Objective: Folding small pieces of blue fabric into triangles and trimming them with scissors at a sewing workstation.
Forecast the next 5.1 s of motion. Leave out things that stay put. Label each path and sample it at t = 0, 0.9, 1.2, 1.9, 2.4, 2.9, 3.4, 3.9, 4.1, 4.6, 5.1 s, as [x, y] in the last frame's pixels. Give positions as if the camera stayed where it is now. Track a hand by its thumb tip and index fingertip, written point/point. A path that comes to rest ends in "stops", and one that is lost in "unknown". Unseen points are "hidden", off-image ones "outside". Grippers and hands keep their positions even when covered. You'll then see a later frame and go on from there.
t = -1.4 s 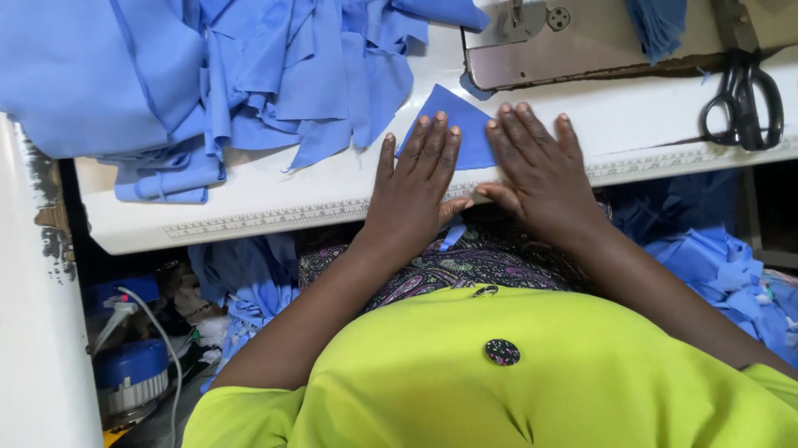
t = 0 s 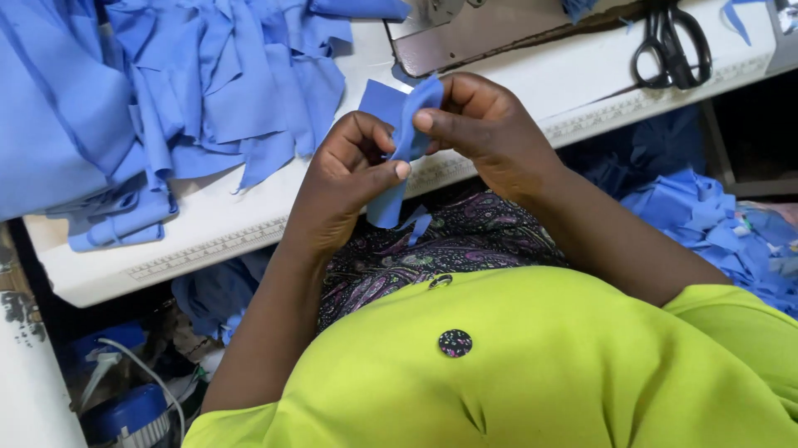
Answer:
light blue fabric triangle: [407, 147] [427, 176] [406, 130] [395, 113] [402, 130] [385, 162] stops
blue fabric triangle: hidden hidden hidden hidden hidden hidden hidden [71, 97] [367, 129] [398, 112] [401, 130]
left hand: [407, 166]/[384, 150] [355, 209]/[381, 202] [363, 137]/[364, 119] [359, 129]/[353, 102] [443, 170]/[412, 106] [168, 144]/[159, 111] [192, 138]/[155, 117] outside [311, 120]/[306, 129] [360, 114]/[347, 120] [365, 138]/[346, 121]
right hand: [420, 120]/[416, 113] [479, 150]/[487, 158] [467, 124]/[461, 112] [443, 124]/[450, 101] [464, 122]/[478, 104] [491, 95]/[504, 94] [488, 99]/[502, 100] [491, 106]/[500, 103] [427, 185]/[412, 114] [446, 120]/[448, 123] [445, 130]/[456, 120]

